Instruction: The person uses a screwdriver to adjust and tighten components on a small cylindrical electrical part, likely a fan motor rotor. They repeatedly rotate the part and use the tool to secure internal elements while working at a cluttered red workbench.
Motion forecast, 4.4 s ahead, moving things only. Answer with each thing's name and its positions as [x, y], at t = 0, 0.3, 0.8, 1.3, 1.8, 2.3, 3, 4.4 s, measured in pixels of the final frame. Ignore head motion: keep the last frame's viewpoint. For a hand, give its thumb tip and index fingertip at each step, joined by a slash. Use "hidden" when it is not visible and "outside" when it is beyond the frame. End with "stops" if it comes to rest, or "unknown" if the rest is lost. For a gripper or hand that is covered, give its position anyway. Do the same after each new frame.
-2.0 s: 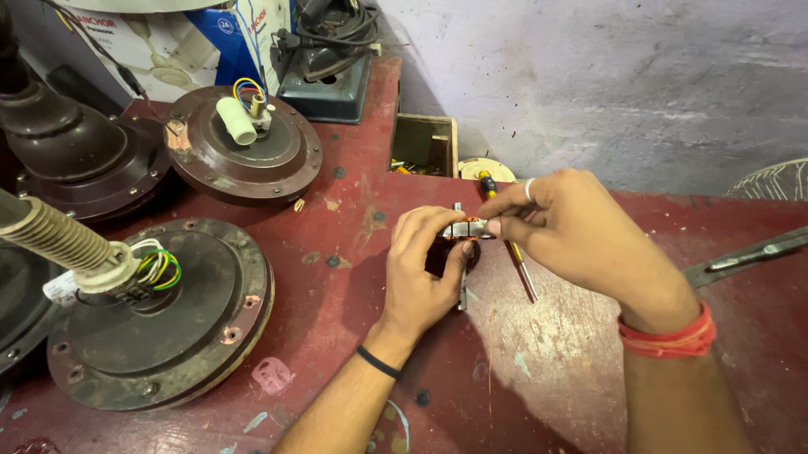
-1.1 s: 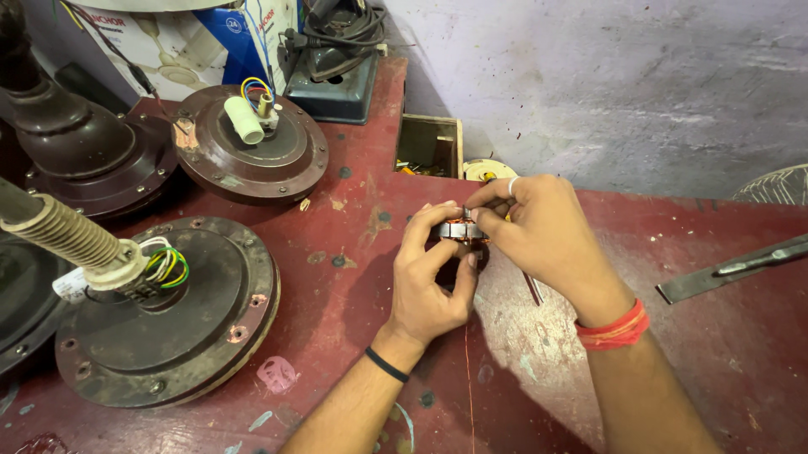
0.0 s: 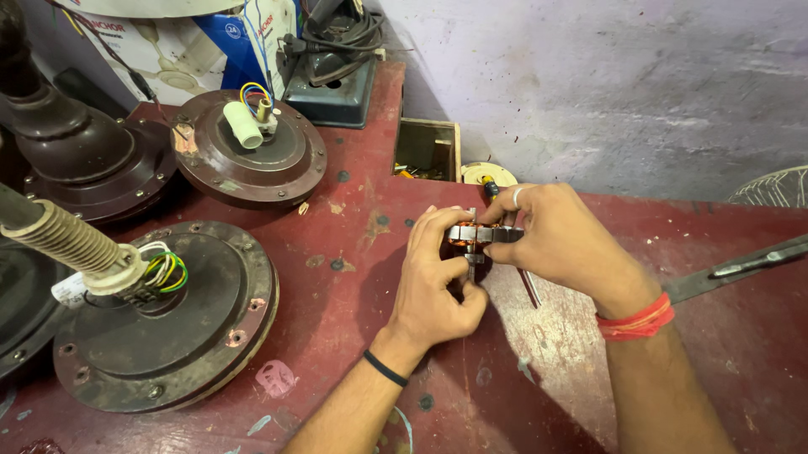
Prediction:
thin copper wire: [473, 372] [464, 370] [453, 358] [462, 381] [463, 340] [446, 327] [458, 347] hidden
left hand: [465, 287]/[460, 277] [472, 251]/[450, 234] [459, 243]/[450, 210] [460, 288]/[454, 270] [455, 299]/[457, 282] [444, 327]/[440, 309] [450, 357]/[448, 357] [462, 239]/[470, 246]
right hand: [489, 252]/[486, 224] [490, 249]/[486, 223] [471, 244]/[476, 210] [473, 250]/[489, 221] [481, 242]/[492, 213] [465, 252]/[475, 221] [489, 257]/[492, 228] [493, 264]/[494, 232]

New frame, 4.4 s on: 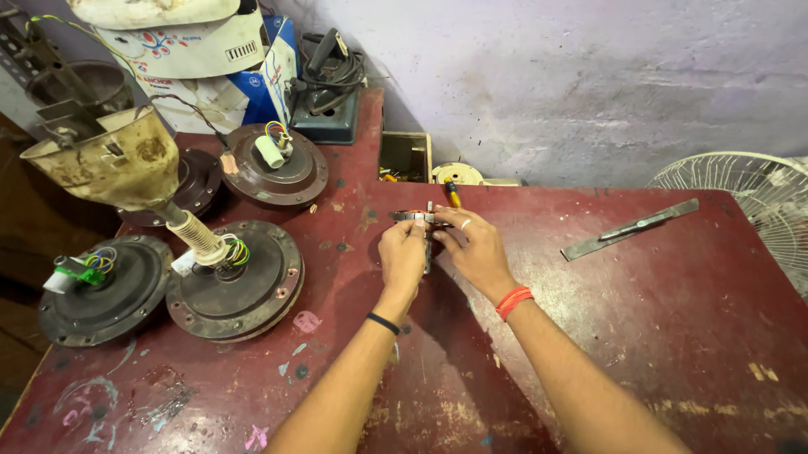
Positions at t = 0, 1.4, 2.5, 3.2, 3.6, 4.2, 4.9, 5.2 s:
thin copper wire: hidden hidden hidden [440, 394] [458, 384] [455, 347] [456, 332] [472, 341]
left hand: [420, 221]/[427, 225] [394, 211]/[420, 239] [404, 212]/[410, 231] [417, 215]/[427, 235] [412, 225]/[422, 236] [413, 222]/[420, 232] [429, 224]/[426, 229] [425, 224]/[424, 231]

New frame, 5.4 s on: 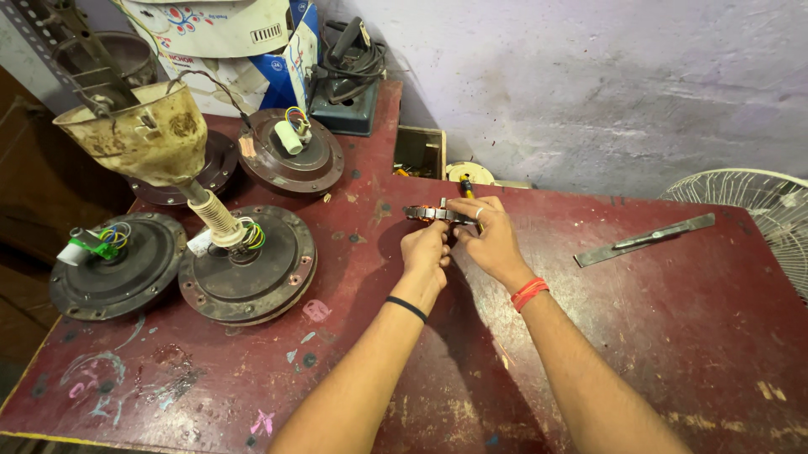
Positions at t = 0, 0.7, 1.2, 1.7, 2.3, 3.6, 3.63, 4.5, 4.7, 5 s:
thin copper wire: [488, 348] [492, 375] [484, 374] [430, 268] hidden [418, 284] [419, 283] [430, 257] [420, 276] [424, 256]
left hand: [445, 224]/[443, 232] [445, 228]/[450, 231] [439, 242]/[442, 245] [429, 275]/[430, 282] [438, 232]/[437, 244] [395, 326]/[393, 337] [397, 309]/[396, 318] [419, 270]/[422, 275] [395, 325]/[398, 334] [400, 282]/[397, 284]

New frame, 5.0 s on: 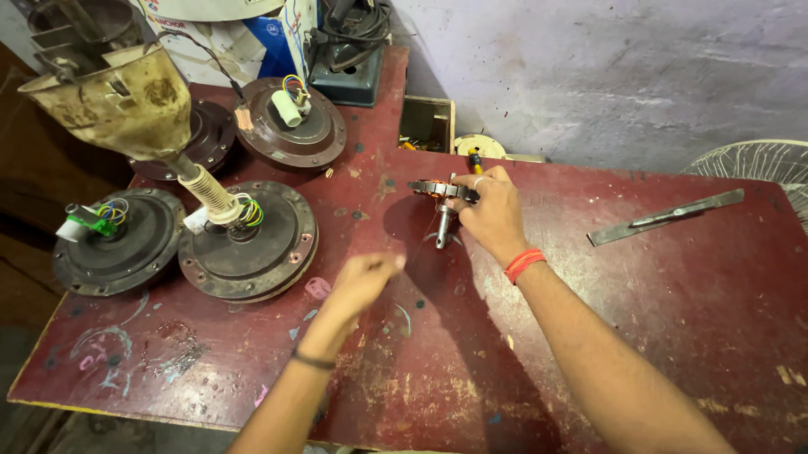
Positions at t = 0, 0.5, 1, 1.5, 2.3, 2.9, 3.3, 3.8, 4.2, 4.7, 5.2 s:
fan motor stator with steel shaft: [446, 190] [449, 191] [449, 190] [453, 191] [463, 192] [464, 190] [463, 192] [461, 191] [460, 192] [451, 190] [451, 190]
yellow and black screwdriver: [477, 168] [477, 168] [477, 168] [477, 168] [485, 189] [550, 200] [515, 257] [509, 237] [496, 264] [490, 264] [483, 263]
thin copper wire: [425, 233] [421, 248] [417, 262] hidden hidden hidden hidden hidden hidden hidden hidden
left hand: [400, 259]/[398, 261] [440, 213]/[443, 223] [376, 323]/[381, 332] [404, 229]/[388, 193] [456, 197]/[460, 177] [459, 197]/[462, 178] [451, 197]/[462, 178] [453, 198]/[461, 180] [450, 199]/[459, 180] [443, 196]/[445, 178] [442, 197]/[445, 179]
right hand: [451, 203]/[455, 181] [456, 204]/[460, 179] [453, 204]/[458, 181] [460, 204]/[464, 181] [491, 223]/[506, 212] [497, 206]/[499, 201] [473, 223]/[478, 217] [470, 204]/[475, 204] [466, 213]/[473, 215] [461, 219]/[469, 220] [457, 214]/[464, 213]

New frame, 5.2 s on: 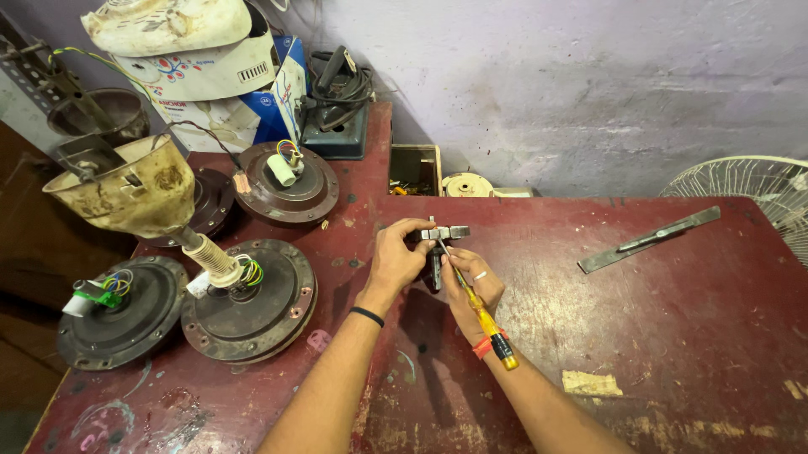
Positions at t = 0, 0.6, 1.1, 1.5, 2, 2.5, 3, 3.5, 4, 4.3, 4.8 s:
fan motor stator with steel shaft: [438, 233] [437, 234] [438, 234] [437, 235] [439, 228] [436, 218] [431, 217] [432, 216] [438, 222] stops
yellow and black screwdriver: [476, 303] [462, 310] [462, 309] [463, 306] [516, 260] [508, 175] [491, 168] [476, 151] [467, 142] stops
left hand: [430, 241]/[431, 224] [429, 242]/[429, 225] [430, 242]/[432, 226] [429, 242]/[429, 226] [428, 237]/[426, 218] [416, 214]/[417, 188] [414, 209]/[407, 186] [414, 206]/[417, 186] [423, 216]/[424, 189] stops
right hand: [445, 258]/[451, 256] [440, 260]/[446, 263] [440, 260]/[445, 258] [440, 260]/[446, 261] [484, 218]/[491, 204] [466, 185]/[459, 195] [458, 178]/[452, 189] [445, 167]/[444, 184] [443, 165]/[443, 185] stops

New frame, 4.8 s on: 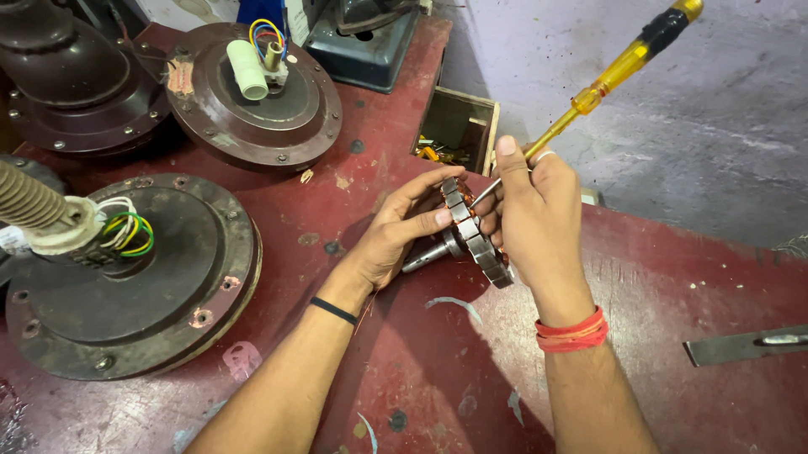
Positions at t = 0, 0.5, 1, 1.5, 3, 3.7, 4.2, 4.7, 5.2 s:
yellow and black screwdriver: [582, 103] [591, 113] [593, 114] [591, 115] [596, 112] [593, 140] [584, 131] [579, 129] [593, 125]
right hand: [507, 136]/[499, 174] [517, 139]/[500, 177] [519, 140]/[503, 180] [514, 141]/[499, 179] [513, 144]/[498, 175] [501, 171]/[491, 178] [484, 170]/[483, 181] [480, 172]/[477, 181] [508, 161]/[501, 177]

